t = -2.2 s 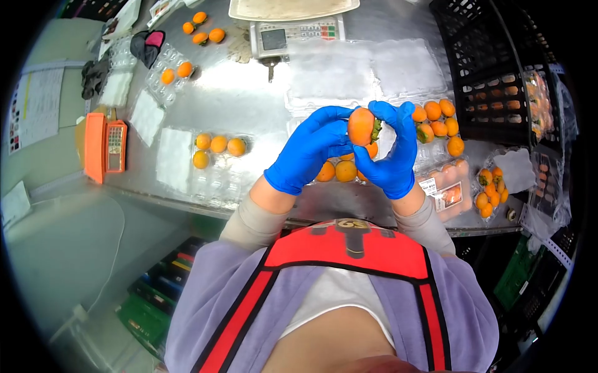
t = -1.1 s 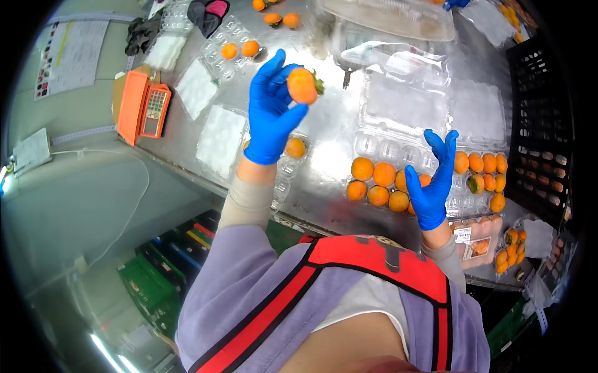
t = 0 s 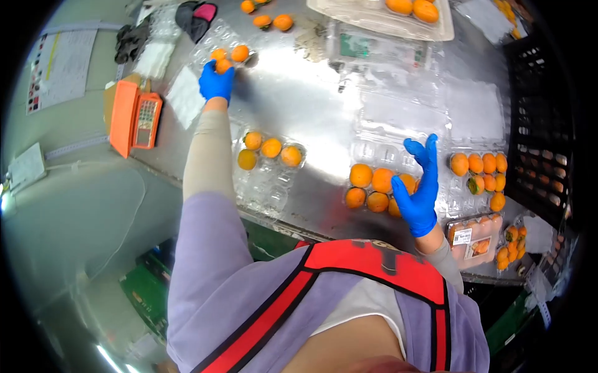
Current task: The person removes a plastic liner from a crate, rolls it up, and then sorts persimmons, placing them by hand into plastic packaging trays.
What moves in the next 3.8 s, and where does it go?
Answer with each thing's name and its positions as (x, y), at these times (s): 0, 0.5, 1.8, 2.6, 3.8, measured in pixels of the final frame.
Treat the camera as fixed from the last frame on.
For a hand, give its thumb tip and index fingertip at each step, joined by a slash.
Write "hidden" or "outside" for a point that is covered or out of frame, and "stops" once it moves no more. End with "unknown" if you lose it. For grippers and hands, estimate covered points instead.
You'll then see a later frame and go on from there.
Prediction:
open clear clamshell tray of persimmons: (475, 184) (475, 184) (477, 186) (479, 189) (476, 167)
open clear clamshell tray of persimmons: (391, 180) (391, 180) (391, 180) (393, 181) (378, 194)
left hand: (233, 68)/(214, 62) (296, 96)/(284, 76) (379, 207)/(381, 186) (364, 197)/(363, 174) (331, 191)/(332, 174)
right hand: (396, 179)/(430, 137) (456, 192)/(479, 169) (477, 171)/(488, 157) (460, 209)/(466, 195) (456, 168)/(457, 154)

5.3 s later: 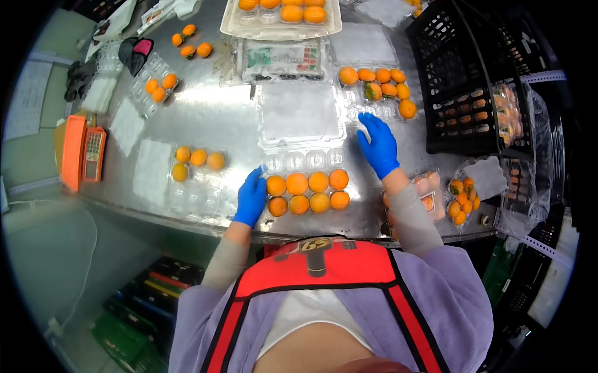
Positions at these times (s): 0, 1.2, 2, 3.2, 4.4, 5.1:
orange persimmon: (296, 184) (301, 187) (302, 172) (320, 185) (313, 173) (313, 170)
left hand: (262, 181)/(261, 169) (304, 194)/(302, 169) (295, 171)/(306, 141) (288, 168)/(303, 141) (313, 185)/(303, 135) (288, 155)/(289, 129)
right hand: (361, 133)/(361, 117) (363, 147)/(370, 128) (333, 174)/(329, 150) (316, 197)/(347, 135) (318, 186)/(341, 121) (313, 183)/(344, 121)

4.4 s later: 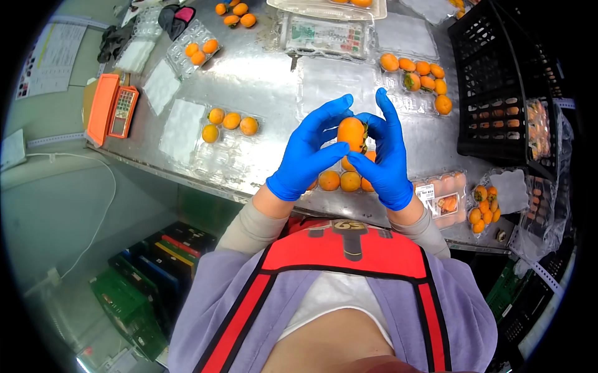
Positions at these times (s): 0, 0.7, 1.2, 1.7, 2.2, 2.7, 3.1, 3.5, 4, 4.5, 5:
orange persimmon: (351, 134) (351, 134) (341, 133) (369, 136) (357, 136) (358, 127) (364, 131) (360, 122) (357, 131) (264, 81) (216, 66)
left hand: (347, 152)/(343, 102) (326, 119)/(329, 98) (347, 152)/(323, 92) (362, 161)/(344, 92) (355, 154)/(350, 103) (363, 152)/(342, 87) (365, 150)/(355, 91) (361, 143)/(361, 95) (364, 154)/(342, 101) (272, 93)/(248, 70) (225, 72)/(204, 54)
right hand: (351, 155)/(381, 96) (347, 152)/(384, 96) (356, 151)/(374, 102) (365, 153)/(398, 104) (349, 155)/(386, 103) (368, 150)/(392, 98) (387, 114)/(390, 87) (376, 123)/(372, 91) (362, 144)/(374, 94) (386, 120)/(381, 98) (362, 103)/(363, 90)

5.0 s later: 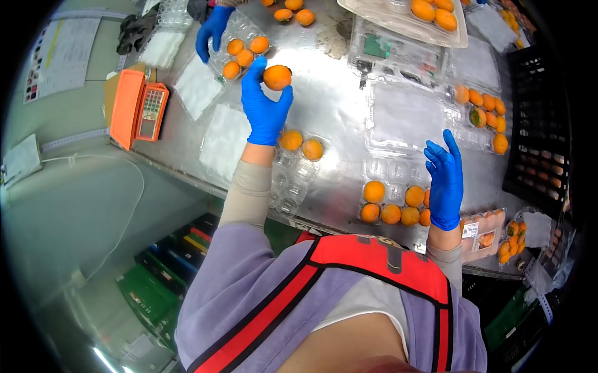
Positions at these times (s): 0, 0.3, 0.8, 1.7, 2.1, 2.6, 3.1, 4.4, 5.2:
orange persimmon: (277, 77) (210, 59) (216, 41) (231, 36) stops
closed labelled persimmon pack: (480, 235) (480, 235) (480, 235) (480, 235) (480, 235) (470, 233) (482, 273) (499, 285) (503, 291)
left hand: (288, 86)/(262, 62) (218, 60)/(197, 59) (224, 40)/(207, 36) (232, 39)/(220, 28) (393, 188)/(401, 169) (461, 243)/(459, 234) (470, 273)/(478, 252) unknown
right hand: (447, 157)/(444, 135) (439, 145)/(437, 127) (430, 138)/(428, 123) (496, 221)/(506, 212) (488, 245)/(500, 246) (488, 245)/(490, 240) (493, 285)/(516, 276) (497, 288)/(502, 286) (515, 284)/(522, 284)

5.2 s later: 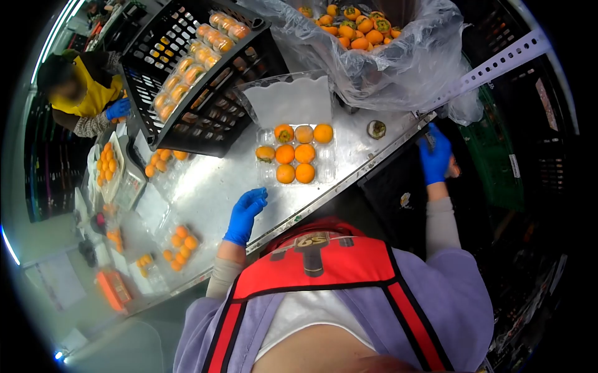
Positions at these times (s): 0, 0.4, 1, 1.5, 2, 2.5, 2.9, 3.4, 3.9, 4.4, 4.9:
moldy persimmon: (376, 130) (376, 130) (400, 144) (411, 166) (413, 204) (371, 293) (374, 288) (392, 146) (386, 121) (324, 146) (324, 146)
left hand: (262, 202)/(262, 191) (262, 206)/(262, 194) (271, 200)/(272, 187) (275, 205)/(276, 193) (286, 223)/(291, 210) (285, 257)/(294, 247) (291, 257)/(300, 246) (272, 239)/(275, 228) (203, 256)/(201, 249) (157, 258)/(149, 252) (170, 249)/(160, 236)
right hand: (421, 141)/(430, 125) (373, 141)/(373, 111) (394, 164)/(401, 110) (420, 181)/(398, 129) (402, 212)/(421, 182) (356, 287)/(396, 280) (364, 277)/(399, 272) (382, 151)/(400, 128) (383, 121)/(400, 105) (203, 217)/(196, 201) (181, 230)/(174, 215)

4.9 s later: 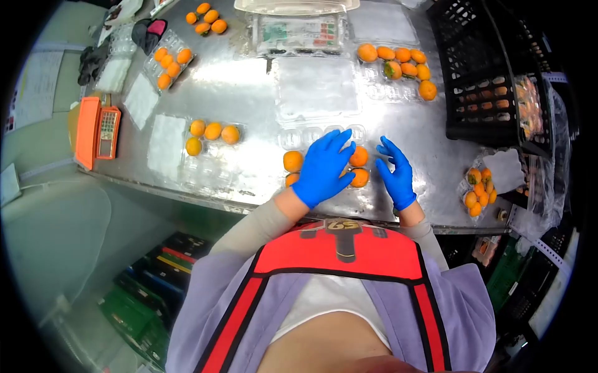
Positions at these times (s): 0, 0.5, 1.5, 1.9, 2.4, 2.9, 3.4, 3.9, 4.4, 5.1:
orange persimmon: (359, 157) (359, 156) (390, 152) (394, 154) (389, 150) (392, 149) (391, 147) (385, 144) (378, 146) (374, 142)
left hand: (352, 174)/(355, 148) (357, 165)/(354, 146) (382, 168)/(396, 127) (381, 156)/(387, 134) (385, 171)/(380, 114) (391, 172)/(388, 107) (388, 162)/(391, 124) (383, 148)/(389, 124) (362, 126)/(376, 124) (374, 161)/(368, 110)
right hand: (378, 162)/(385, 139) (401, 185)/(410, 169) (390, 167)/(399, 121) (383, 173)/(423, 126) (403, 174)/(431, 118) (394, 164)/(410, 112) (385, 164)/(425, 114) (382, 163)/(416, 112) (379, 160)/(396, 114) (383, 165)/(416, 111)

